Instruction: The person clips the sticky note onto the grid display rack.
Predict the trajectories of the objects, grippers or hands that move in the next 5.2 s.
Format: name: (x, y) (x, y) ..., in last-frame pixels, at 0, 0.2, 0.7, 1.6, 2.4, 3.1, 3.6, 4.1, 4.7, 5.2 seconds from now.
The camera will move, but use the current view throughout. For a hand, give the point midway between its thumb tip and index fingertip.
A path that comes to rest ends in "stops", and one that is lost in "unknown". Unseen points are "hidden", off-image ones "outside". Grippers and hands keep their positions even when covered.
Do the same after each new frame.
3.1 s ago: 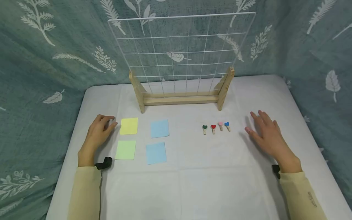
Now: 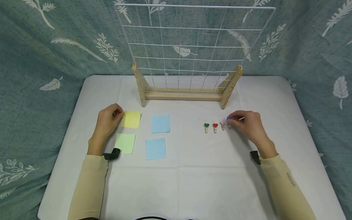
yellow sticky note: (131, 120) (131, 119) (136, 108) (148, 99) (155, 92) (156, 89) (157, 88) (158, 86) stops
blue heart clothespin: (229, 121) (228, 120) (221, 114) (206, 110) (195, 104) (179, 98) (174, 93) (168, 83) (164, 80) (162, 78)
left hand: (129, 113) (129, 112) (131, 107) (143, 99) (150, 93) (153, 89) (153, 88) (153, 85) stops
right hand: (230, 119) (229, 118) (224, 114) (209, 110) (198, 105) (183, 100) (178, 95) (173, 85) (168, 82) (166, 80)

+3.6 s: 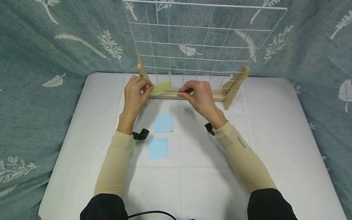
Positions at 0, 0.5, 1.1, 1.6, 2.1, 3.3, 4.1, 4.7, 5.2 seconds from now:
blue heart clothespin: (179, 93) (173, 82) (169, 79) (167, 78) stops
left hand: (158, 87) (158, 84) (157, 82) (158, 81) (158, 81) (157, 79) (157, 78) (158, 89) (161, 100)
right hand: (183, 94) (178, 84) (174, 81) (171, 79) (169, 79) (169, 76) (182, 85) (189, 93) (198, 101)

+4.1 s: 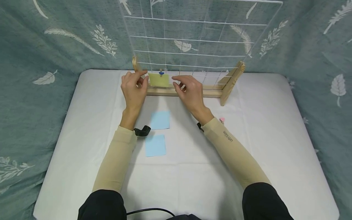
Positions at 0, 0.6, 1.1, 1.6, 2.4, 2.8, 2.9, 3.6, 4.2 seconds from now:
left hand: (152, 75) (153, 86) (157, 98) (158, 106) (158, 112) (160, 115) stops
right hand: (178, 81) (185, 90) (194, 97) (209, 101) (224, 108) (226, 109) (227, 109) (225, 117) (226, 120)

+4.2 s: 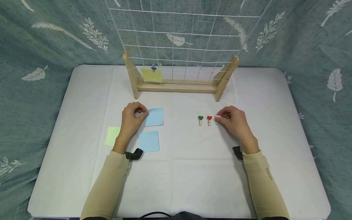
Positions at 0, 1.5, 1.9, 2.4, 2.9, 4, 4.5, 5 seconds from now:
blue sticky note: (155, 117) (157, 116) (159, 114) (161, 113) (166, 106) (174, 90) (176, 83) (178, 81)
pink heart clothespin: (217, 119) (218, 114) (215, 110) (210, 105) (206, 101) (201, 92) (196, 87) (192, 83)
left hand: (152, 112) (156, 109) (156, 108) (159, 106) (163, 100) (172, 87) (173, 81) (175, 77)
right hand: (220, 117) (222, 112) (220, 109) (214, 104) (211, 100) (205, 93) (200, 88) (197, 84)

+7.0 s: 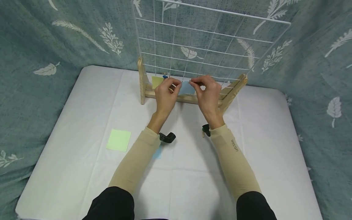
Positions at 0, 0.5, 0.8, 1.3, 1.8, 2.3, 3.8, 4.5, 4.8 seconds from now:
left hand: (185, 85) (185, 85) (184, 85) (183, 84) (183, 86) (182, 92) (155, 113) (142, 115) (136, 116)
right hand: (195, 81) (195, 81) (195, 81) (198, 83) (203, 90) (204, 95) (211, 107) (214, 113) (215, 115)

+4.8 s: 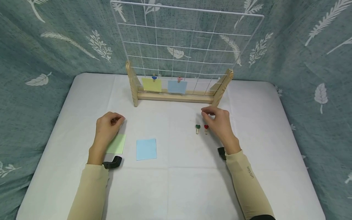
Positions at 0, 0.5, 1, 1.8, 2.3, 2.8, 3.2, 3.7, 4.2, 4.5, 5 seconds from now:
green sticky note: (116, 144) (116, 144) (116, 144) (115, 143) (114, 142) (114, 142) (114, 142) (114, 142) (118, 137) (122, 133) (129, 128)
red heart clothespin: (206, 128) (206, 128) (206, 128) (206, 128) (206, 128) (206, 128) (206, 128) (206, 123) (208, 120) (208, 118) (208, 114)
left hand: (129, 118) (121, 124) (119, 132) (116, 136) (115, 136) (116, 136) (115, 137) (115, 135) (117, 130) (120, 126) (125, 121)
right hand: (206, 111) (207, 115) (208, 119) (209, 126) (208, 127) (209, 128) (208, 128) (209, 123) (210, 120) (211, 119) (211, 114)

